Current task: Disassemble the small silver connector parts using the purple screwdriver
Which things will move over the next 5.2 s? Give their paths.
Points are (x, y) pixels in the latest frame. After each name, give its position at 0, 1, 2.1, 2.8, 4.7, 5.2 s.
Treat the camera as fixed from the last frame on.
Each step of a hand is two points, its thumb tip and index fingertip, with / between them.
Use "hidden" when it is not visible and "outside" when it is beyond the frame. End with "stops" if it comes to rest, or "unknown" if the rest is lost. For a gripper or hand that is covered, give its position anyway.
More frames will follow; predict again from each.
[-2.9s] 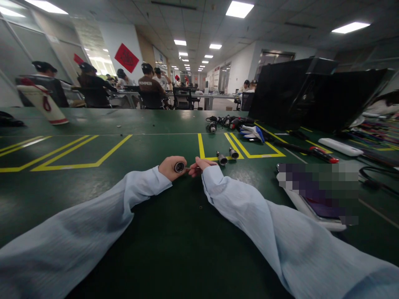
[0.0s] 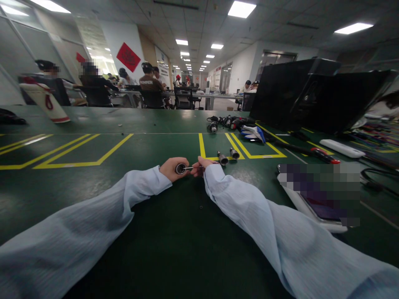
purple screwdriver: (198, 167) (199, 166) (198, 167) (208, 160) (236, 141) (237, 137)
silver cylindrical connector: (180, 169) (179, 168) (179, 167) (183, 183) (215, 156) (211, 157)
silver cylindrical connector: (223, 159) (223, 159) (223, 159) (223, 159) (223, 159) (228, 151)
left hand: (190, 172)/(186, 171) (191, 173)/(186, 171) (190, 171)/(185, 171) (198, 191)/(192, 188) (221, 167)/(221, 152) (227, 160)/(230, 154)
right hand: (196, 157)/(194, 166) (197, 154)/(195, 165) (195, 155)/(193, 166) (212, 151)/(209, 158) (240, 132)/(237, 136) (240, 124)/(237, 132)

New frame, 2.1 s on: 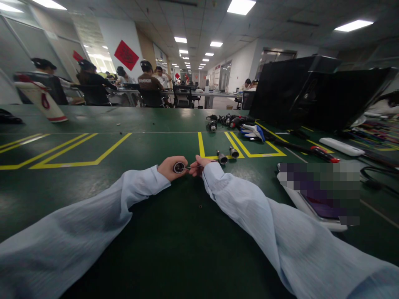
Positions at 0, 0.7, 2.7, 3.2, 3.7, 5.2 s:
purple screwdriver: (197, 167) (207, 159) (236, 140) (236, 136) hidden (205, 183)
silver cylindrical connector: (178, 167) (182, 183) (214, 155) (210, 156) (207, 157) (207, 157)
silver cylindrical connector: (222, 157) (222, 157) (222, 157) (227, 150) (207, 183) (178, 181)
left hand: (189, 171)/(184, 170) (197, 191)/(191, 188) (220, 167)/(220, 152) (227, 159)/(230, 153) (206, 192)/(215, 181) (180, 190)/(186, 175)
right hand: (194, 154)/(192, 166) (211, 150)/(208, 158) (240, 131)/(236, 135) (239, 123)/(236, 131) unknown

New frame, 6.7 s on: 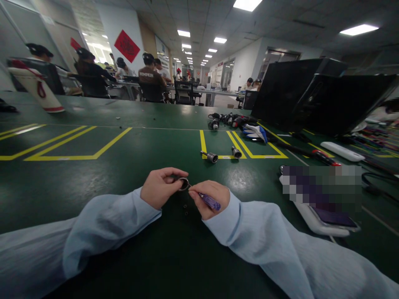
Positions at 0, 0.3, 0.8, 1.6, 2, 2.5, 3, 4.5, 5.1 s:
purple screwdriver: (206, 199) (210, 189) (210, 186) (208, 195) (206, 201) (206, 198) (210, 192) (208, 202) (210, 175)
silver cylindrical connector: (183, 184) (182, 182) (184, 181) (185, 181) (185, 182) (185, 183) (184, 182) (185, 182) (176, 158)
left hand: (188, 182)/(188, 176) (186, 182)/(186, 174) (187, 185)/(187, 173) (189, 183)/(187, 172) (189, 182)/(187, 173) (190, 181)/(186, 174) (189, 182)/(187, 173) (190, 181)/(191, 174) (181, 165)/(179, 153)
right hand: (193, 194)/(189, 195) (195, 186)/(194, 199) (195, 186)/(197, 196) (195, 191)/(189, 196) (194, 197)/(188, 201) (193, 195)/(189, 200) (193, 192)/(195, 205) (196, 197)/(191, 198) (199, 173)/(194, 172)

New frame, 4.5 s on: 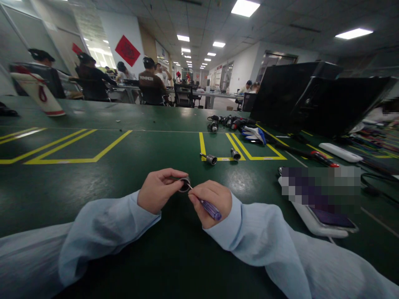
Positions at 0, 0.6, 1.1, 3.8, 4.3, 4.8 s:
purple screwdriver: (205, 204) (208, 177) (196, 157) (193, 161) stops
silver cylindrical connector: (183, 184) (174, 161) (170, 152) (175, 159) stops
left hand: (188, 184)/(189, 176) (179, 167)/(178, 156) (179, 156)/(176, 152) (181, 161)/(180, 161) stops
right hand: (193, 199)/(189, 200) (197, 176)/(192, 175) (189, 154)/(190, 154) (186, 159)/(186, 162) (190, 155)/(188, 158) (189, 157)/(189, 159)

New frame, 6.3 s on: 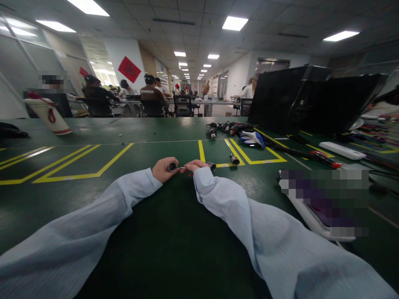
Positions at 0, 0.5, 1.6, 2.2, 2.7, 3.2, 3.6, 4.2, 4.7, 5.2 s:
purple screwdriver: (190, 169) (190, 169) (189, 169) (188, 168) (189, 169) (188, 169) (189, 168) (193, 155) (211, 146) (210, 174)
silver cylindrical connector: (171, 167) (171, 167) (172, 168) (172, 167) (172, 167) (170, 166) (171, 166) (177, 171) (179, 180) (178, 198)
left hand: (180, 169)/(177, 169) (180, 170)/(176, 169) (180, 171)/(177, 170) (180, 171)/(177, 170) (180, 171)/(177, 170) (180, 169)/(176, 168) (181, 170)/(176, 169) (179, 172)/(183, 174) (206, 198)/(200, 192) (198, 219)/(200, 220)
right hand: (185, 166)/(186, 167) (185, 167)/(185, 168) (184, 167)/(185, 168) (184, 166)/(184, 169) (185, 166)/(185, 169) (184, 167)/(184, 167) (188, 165)/(188, 167) (195, 153)/(196, 154) (212, 141)/(211, 141) (212, 170)/(212, 171)

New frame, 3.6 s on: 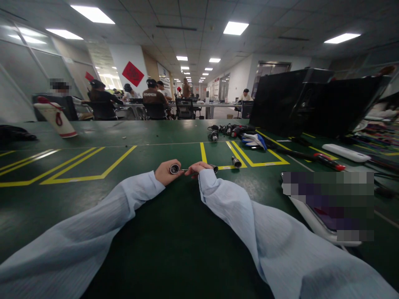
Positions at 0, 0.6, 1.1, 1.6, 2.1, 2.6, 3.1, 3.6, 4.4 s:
purple screwdriver: (192, 170) (196, 158) (213, 149) (213, 176) (213, 202) (212, 205) (213, 204) (226, 223) (228, 223)
silver cylindrical connector: (175, 169) (180, 173) (182, 182) (181, 200) (185, 227) (177, 223) (176, 218) (185, 212) (191, 207)
left hand: (184, 172)/(179, 171) (182, 174)/(186, 176) (209, 200)/(203, 195) (201, 221)/(203, 222) (207, 269)/(209, 272) (210, 277)/(204, 261) (211, 276)/(202, 253) (191, 218)/(195, 210) (195, 212)/(199, 200)
right hand: (191, 167)/(191, 169) (198, 156)/(199, 156) (215, 144)/(214, 144) (214, 172)/(215, 173) (216, 197)/(215, 201) (212, 200)/(211, 204) (214, 199)/(212, 203) (214, 201)/(224, 224) (206, 214)/(220, 236)

